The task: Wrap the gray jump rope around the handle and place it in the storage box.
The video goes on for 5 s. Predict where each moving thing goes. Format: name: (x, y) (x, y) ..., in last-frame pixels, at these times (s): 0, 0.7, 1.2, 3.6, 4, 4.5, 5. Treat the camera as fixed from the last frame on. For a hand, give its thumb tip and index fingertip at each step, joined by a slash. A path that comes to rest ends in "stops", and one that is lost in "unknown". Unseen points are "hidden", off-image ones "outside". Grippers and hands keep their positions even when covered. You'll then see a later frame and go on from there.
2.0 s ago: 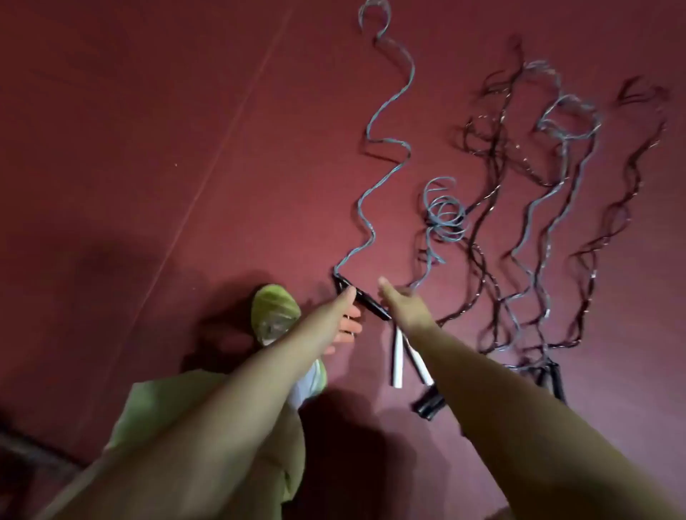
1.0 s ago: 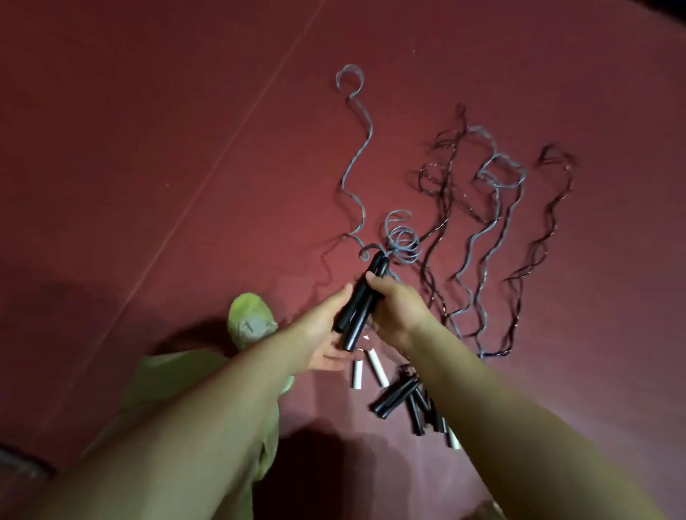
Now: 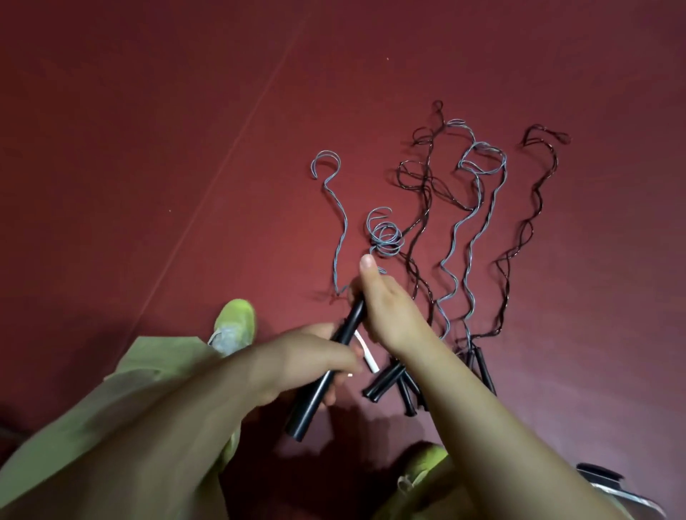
gray jump rope with black handles: (343, 338) (294, 273) (309, 302) (321, 274) (320, 284) (333, 273) (329, 281)
left hand: (363, 367)/(363, 357) (322, 284)/(340, 280) (333, 341)/(330, 325) (342, 272)/(341, 292) (335, 282)/(339, 298) (334, 262)/(335, 302) (337, 294)/(305, 296)
right hand: (358, 250)/(365, 307) (332, 262)/(301, 289) (335, 304)/(337, 303) (368, 226)/(337, 266) (346, 269)/(345, 284) (353, 260)/(365, 293) (338, 268)/(341, 300)

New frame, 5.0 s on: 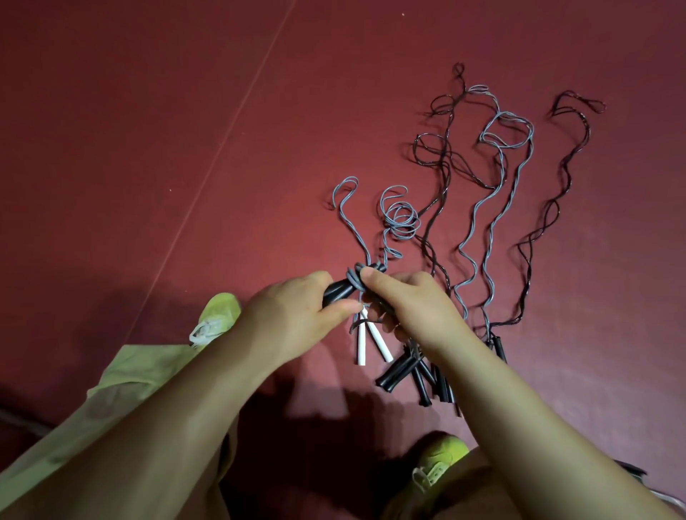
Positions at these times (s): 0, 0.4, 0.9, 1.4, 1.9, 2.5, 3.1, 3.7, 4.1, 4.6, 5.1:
gray jump rope with black handles: (352, 282) (369, 267) (362, 269) (357, 276) (375, 276) (372, 267) (362, 276) (387, 273) (369, 271) (368, 263) (372, 288)
left hand: (360, 295)/(323, 297) (346, 253)/(381, 314) (351, 268)/(356, 310) (350, 287)/(321, 303) (373, 306)/(361, 309) (357, 266)/(373, 321) (360, 292)/(332, 294) (359, 270)/(409, 350) (350, 270)/(354, 318) (350, 274)/(319, 298) (381, 314)/(346, 316)
right hand: (361, 266)/(363, 301) (387, 254)/(373, 273) (382, 255)/(377, 298) (376, 251)/(364, 306) (385, 254)/(384, 284) (389, 242)/(398, 286) (381, 249)/(373, 298) (402, 255)/(381, 266) (389, 256)/(388, 297) (373, 281)/(370, 296) (377, 267)/(375, 286)

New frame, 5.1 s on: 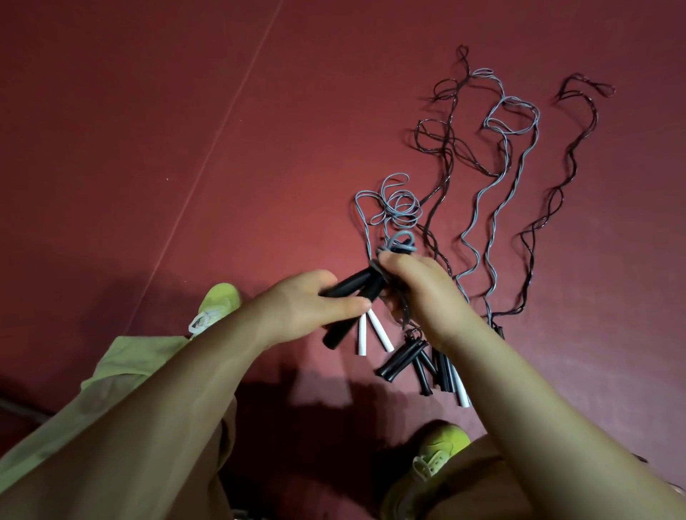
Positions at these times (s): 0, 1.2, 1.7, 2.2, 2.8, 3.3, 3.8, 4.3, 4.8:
gray jump rope with black handles: (372, 277) (361, 271) (372, 268) (373, 260) (372, 282) (424, 289) (403, 277) (381, 285) (384, 279)
left hand: (381, 304)/(345, 306) (358, 274)/(333, 293) (393, 318)/(405, 327) (357, 257)/(359, 320) (371, 305)/(337, 300) unknown
right hand: (377, 255)/(375, 275) (368, 249)/(361, 289) (382, 263)/(354, 276) (391, 253)/(383, 304) (378, 246)/(374, 300) (427, 263)/(430, 287) (409, 248)/(411, 296) (390, 261)/(384, 311) unknown

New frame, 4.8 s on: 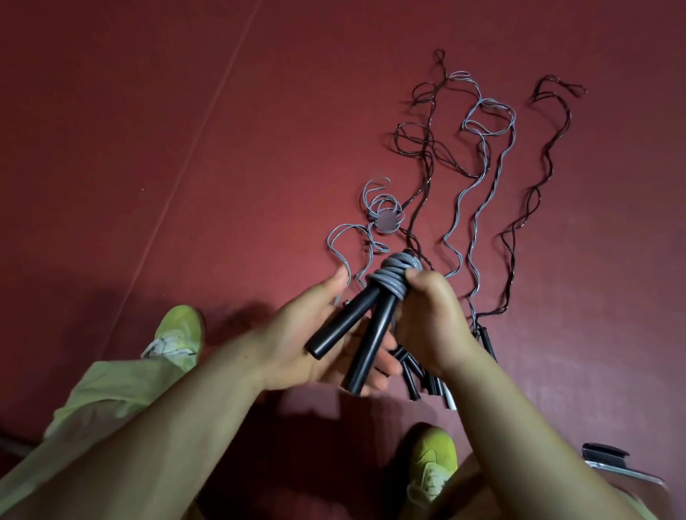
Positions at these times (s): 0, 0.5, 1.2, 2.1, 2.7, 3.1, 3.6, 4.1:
gray jump rope with black handles: (362, 291) (365, 285) (364, 277) (388, 271) (382, 279) (380, 292) (407, 285) (379, 274)

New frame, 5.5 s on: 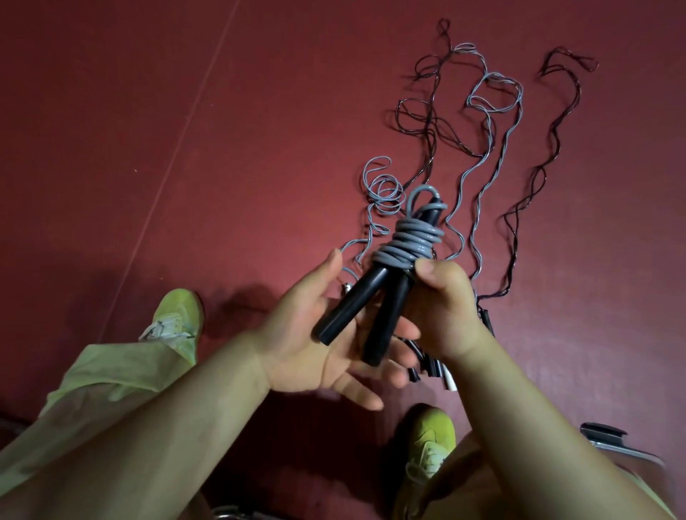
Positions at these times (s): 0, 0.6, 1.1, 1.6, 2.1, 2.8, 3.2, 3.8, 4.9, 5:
gray jump rope with black handles: (401, 252) (371, 252) (366, 249) (364, 269) (382, 269) (379, 255) (379, 258) (382, 266) (378, 254) (376, 255)
left hand: (356, 249)/(422, 344) (342, 255)/(373, 322) (336, 249)/(353, 307) (353, 280)/(332, 294) (375, 283)/(386, 331) (344, 254)/(372, 321) (351, 263)/(358, 310) (378, 314)/(342, 309) (357, 260)/(372, 305) (359, 266)/(370, 305)
right hand: (408, 273)/(361, 287) (370, 254)/(353, 292) (372, 256)/(391, 292) (365, 252)/(351, 306) (381, 244)/(370, 286) (369, 250)/(376, 293) (375, 255)/(385, 318) (359, 255)/(361, 309) (381, 251)/(371, 295) (381, 255)/(372, 291)

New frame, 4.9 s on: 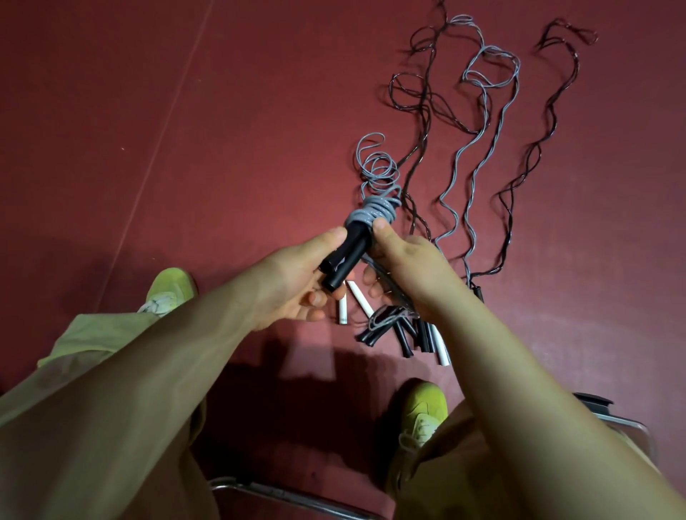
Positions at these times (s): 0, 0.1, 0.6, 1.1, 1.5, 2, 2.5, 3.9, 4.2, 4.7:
gray jump rope with black handles: (367, 220) (365, 222) (378, 221) (387, 207) (381, 198) (362, 222) (376, 222) (364, 225) (372, 228) (377, 217)
left hand: (345, 225)/(361, 271) (347, 231)/(359, 272) (365, 273)/(339, 259) (353, 236)/(403, 308) (339, 203)/(387, 274) (341, 230)/(351, 282) (365, 278)/(336, 262) (342, 238)/(349, 288) (351, 252)/(339, 258) (362, 233)/(372, 286)
right hand: (370, 218)/(361, 264) (370, 221)/(362, 260) (350, 212)/(359, 252) (390, 215)/(362, 219) (372, 197)/(355, 214) (362, 223)/(359, 260) (354, 228)/(351, 256) (359, 219)/(352, 269) (355, 218)/(352, 268) (370, 236)/(353, 234)

